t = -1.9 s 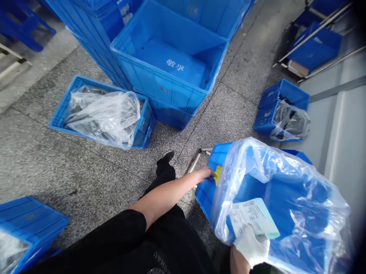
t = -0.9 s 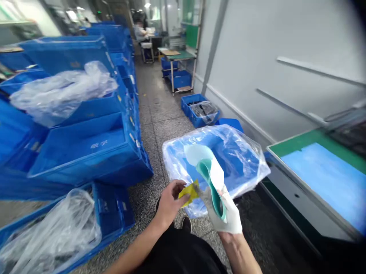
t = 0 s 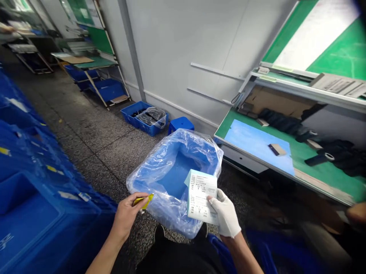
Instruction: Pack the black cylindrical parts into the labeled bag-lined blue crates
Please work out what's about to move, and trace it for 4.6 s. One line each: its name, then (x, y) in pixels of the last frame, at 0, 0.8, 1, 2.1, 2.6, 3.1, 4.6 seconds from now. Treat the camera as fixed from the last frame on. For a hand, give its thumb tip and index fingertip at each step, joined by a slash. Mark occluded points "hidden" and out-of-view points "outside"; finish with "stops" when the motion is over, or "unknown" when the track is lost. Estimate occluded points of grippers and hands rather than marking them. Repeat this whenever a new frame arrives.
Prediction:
yellow label: (144, 201) (240, 130) (256, 118) (256, 118) (256, 118) (256, 118) hidden
folded strip of labels on teal backing: (202, 196) (276, 212) (292, 215) outside outside outside outside
white printed label: hidden hidden hidden hidden (127, 262) outside (156, 216)
left hand: (149, 198)/(148, 196) (300, 121)/(288, 120) (309, 167)/(305, 164) outside outside/(129, 258) outside (152, 220)/(156, 210)

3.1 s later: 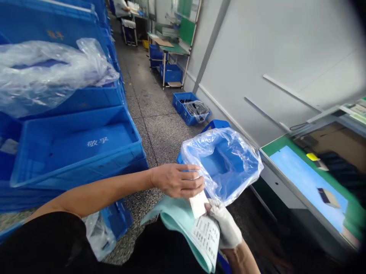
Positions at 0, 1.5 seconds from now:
folded strip of labels on teal backing: (189, 228) (201, 243)
white printed label: (198, 202) (187, 179)
left hand: (191, 195)/(201, 196) (184, 180)/(187, 176)
right hand: (206, 204)/(206, 214) (202, 238)/(207, 237)

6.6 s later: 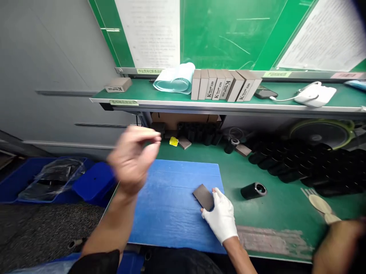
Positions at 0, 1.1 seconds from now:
gray sanding sponge: (204, 197) (228, 192)
right hand: (206, 208)/(213, 191) (237, 217)/(240, 203)

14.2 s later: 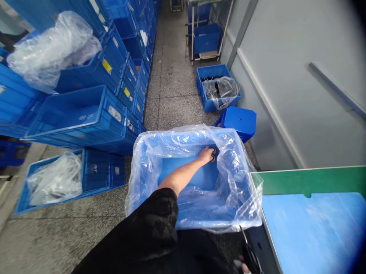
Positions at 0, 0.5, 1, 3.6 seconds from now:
black cylindrical part: (212, 153) (164, 159) hidden hidden
black cylindrical part: hidden (226, 248) (238, 264) hidden
left hand: (211, 159)/(213, 154) (164, 155)/(162, 152) unknown

